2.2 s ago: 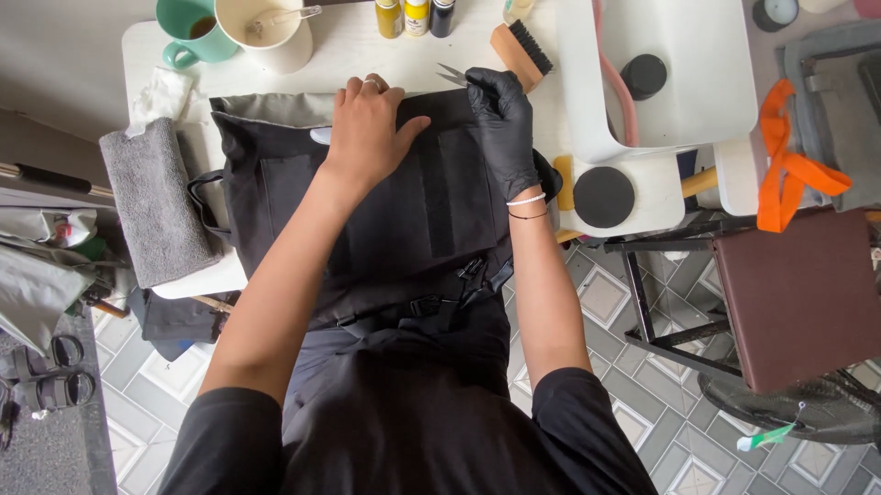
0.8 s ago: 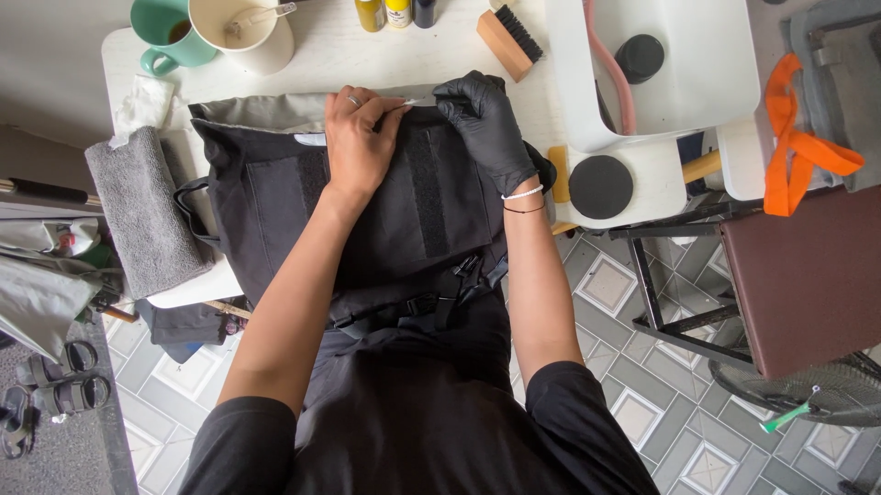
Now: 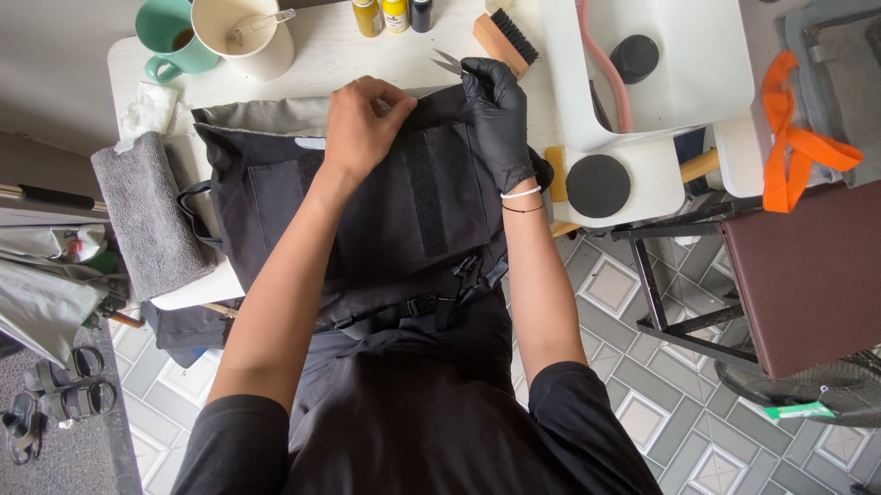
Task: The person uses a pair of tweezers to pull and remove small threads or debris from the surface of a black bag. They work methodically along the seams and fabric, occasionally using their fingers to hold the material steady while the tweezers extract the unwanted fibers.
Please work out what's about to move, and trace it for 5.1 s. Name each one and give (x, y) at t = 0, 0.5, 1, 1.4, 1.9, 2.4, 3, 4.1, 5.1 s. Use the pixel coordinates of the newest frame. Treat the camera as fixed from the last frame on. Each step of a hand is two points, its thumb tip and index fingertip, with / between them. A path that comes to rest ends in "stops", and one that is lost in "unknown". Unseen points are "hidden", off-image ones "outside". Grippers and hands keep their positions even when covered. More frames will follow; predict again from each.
black-handled metal tweezers (thread snips): (460, 69) (472, 62) (477, 63) (484, 66) (483, 80) (456, 80) (388, 99) (395, 111) (387, 152)
left hand: (411, 102)/(408, 109) (429, 75)/(431, 72) (445, 91)/(445, 86) (444, 86)/(446, 92) (417, 67)/(425, 84) (260, 129)/(271, 119) (319, 134)/(331, 127) (346, 119)/(344, 129) (347, 141)/(348, 143)
right hand: (465, 77)/(464, 63) (477, 71)/(478, 57) (481, 70)/(482, 56) (493, 77)/(493, 61) (490, 85)/(488, 76) (466, 86)/(465, 75) (394, 105)/(390, 92) (404, 112)/(400, 103) (386, 157)/(394, 144)

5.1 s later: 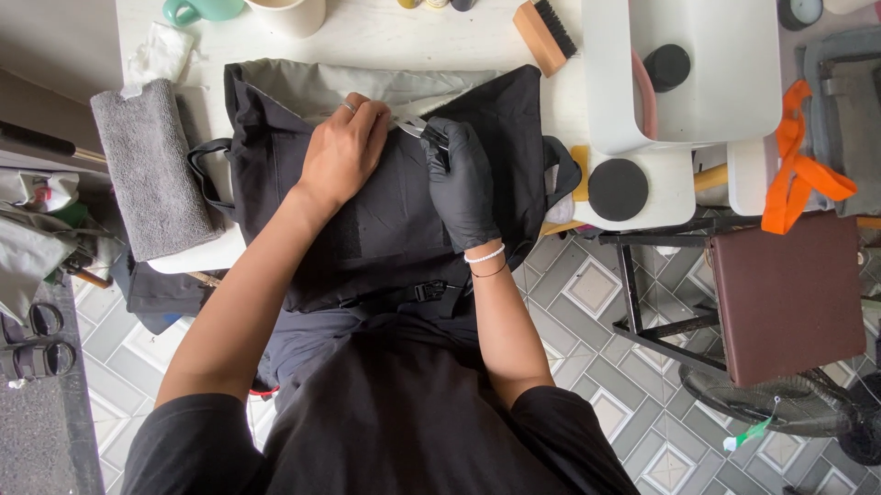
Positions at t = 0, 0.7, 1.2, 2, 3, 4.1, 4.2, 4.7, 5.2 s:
black-handled metal tweezers (thread snips): (423, 131) (410, 137) (438, 114) (427, 124) (495, 128) (509, 80) (501, 80) (501, 101) (507, 111)
left hand: (383, 114)/(383, 117) (390, 115)/(385, 116) (345, 130)/(345, 133) (198, 162)/(179, 135) (397, 120)/(386, 124) (472, 115)/(474, 119) (467, 112)/(468, 119) (464, 108)/(479, 99) (460, 104)/(462, 115)
right hand: (421, 136)/(430, 123) (406, 133)/(418, 117) (438, 126)/(449, 116) (431, 139)/(439, 124) (492, 146)/(505, 135) (517, 98)/(520, 80) (507, 93)/(507, 77) (507, 106)/(508, 96) (518, 118)/(516, 112)

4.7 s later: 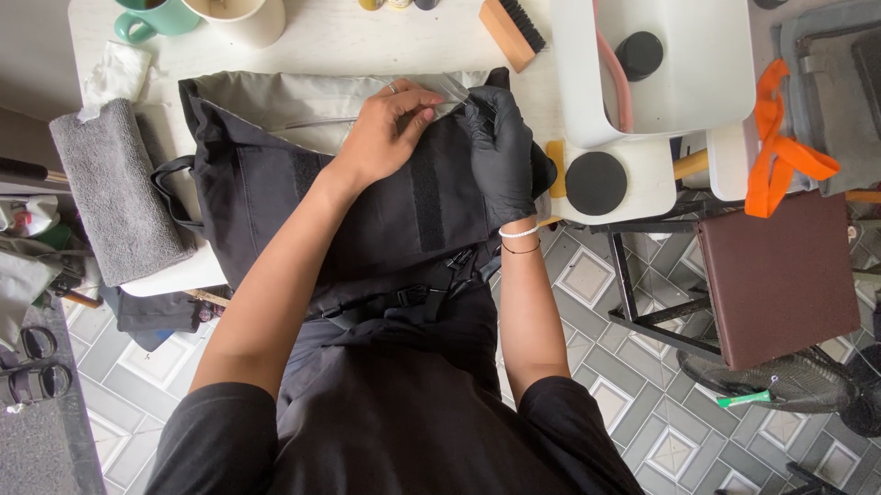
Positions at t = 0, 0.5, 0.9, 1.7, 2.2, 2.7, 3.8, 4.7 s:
black-handled metal tweezers (thread snips): (465, 103) (472, 112) (456, 113) (468, 96) (469, 100) (465, 103) (454, 100) (436, 95)
left hand: (429, 112)/(444, 101) (424, 108)/(427, 119) (422, 107)/(428, 109) (401, 109)/(405, 113) outside (343, 129)/(351, 109) (415, 86)/(401, 92) (385, 104)/(408, 82)
right hand: (472, 107)/(473, 97) (483, 119)/(481, 113) (462, 117)/(468, 112) (477, 112)/(478, 102) (476, 117)/(478, 101) (475, 122)/(477, 104) (462, 106)/(466, 104) (442, 96)/(437, 90)

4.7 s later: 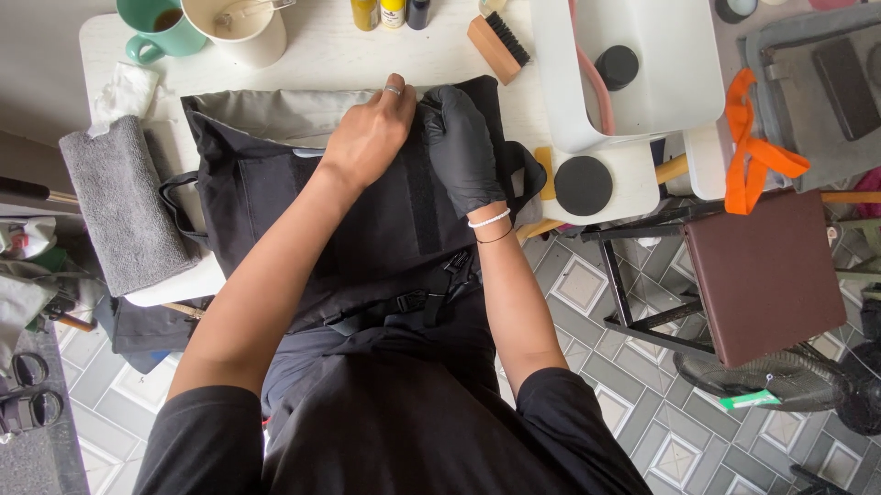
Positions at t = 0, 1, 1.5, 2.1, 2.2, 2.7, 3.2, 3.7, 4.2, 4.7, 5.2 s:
black fabric bag with grey lining: (366, 206) (361, 204) (356, 205) (358, 211) (360, 210) (343, 212) (343, 212) (357, 198) stops
black-handled metal tweezers (thread snips): (428, 107) (482, 100) (493, 103) (477, 104) (474, 105) (463, 102) (450, 107) (448, 111) (437, 114) (430, 119) (299, 126)
right hand: (434, 108)/(429, 102) (489, 117)/(492, 104) (503, 121)/(501, 105) (487, 124)/(483, 105) (485, 124)/(481, 104) (466, 114)/(470, 101) (458, 116)/(464, 103) (457, 129)/(452, 113) (447, 130)/(443, 114) (441, 133)/(434, 116) (311, 130)/(307, 118)

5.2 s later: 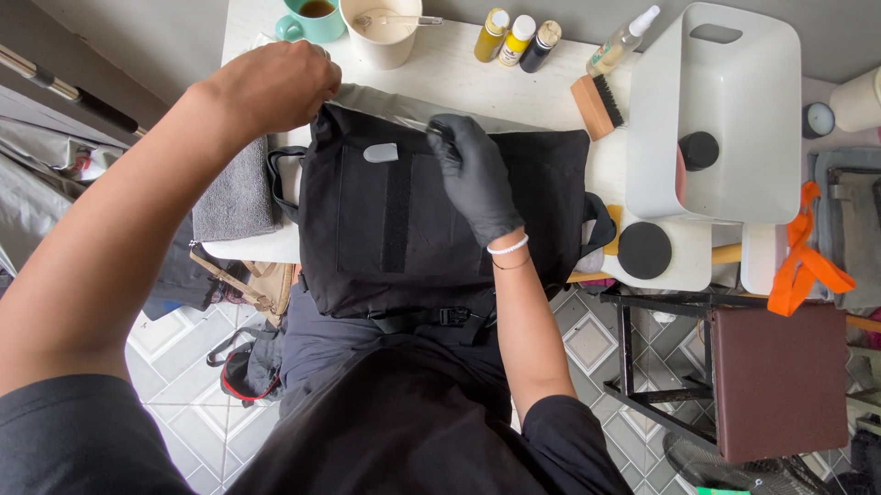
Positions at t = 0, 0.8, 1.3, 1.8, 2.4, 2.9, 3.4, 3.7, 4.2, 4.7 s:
black-handled metal tweezers (thread snips): (425, 129) (375, 114) (359, 118) (406, 107) (382, 119) (366, 115) (366, 111) (365, 110) (390, 98) (392, 106)
left hand: (312, 85)/(321, 93) (320, 87)/(327, 103) (313, 84)/(323, 94) (331, 96)/(343, 108) (310, 84)/(307, 99) (328, 77)/(313, 94) (350, 75)/(324, 83) (349, 75)/(323, 87) (206, 72)/(178, 89) unknown
right hand: (436, 136)/(433, 124) (386, 119)/(386, 115) (369, 125)/(369, 118) (418, 115)/(412, 114) (394, 129)/(393, 123) (374, 124)/(371, 112) (373, 116)/(367, 111) (371, 115)/(368, 114) (403, 110)/(392, 101) (404, 119)/(398, 107)

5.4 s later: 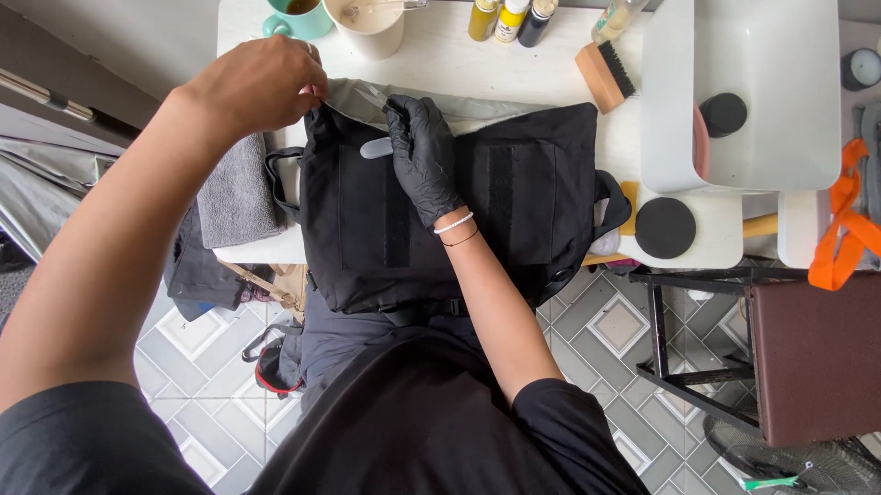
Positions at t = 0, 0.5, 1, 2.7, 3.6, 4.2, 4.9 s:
black-handled metal tweezers (thread snips): (384, 103) (382, 106) (368, 115) (394, 91) (402, 90) (405, 90) (394, 126)
left hand: (311, 94)/(320, 102) (305, 87)/(317, 99) (308, 80)/(321, 92) (60, 154)/(43, 121) (348, 110)/(350, 124) (342, 96)/(345, 113) (354, 113)/(349, 117)
right hand: (394, 115)/(391, 99) (393, 115)/(388, 103) (380, 119)/(380, 115) (405, 98)/(401, 88) (414, 102)/(406, 91) (416, 102)/(409, 93) (403, 126)/(398, 134)

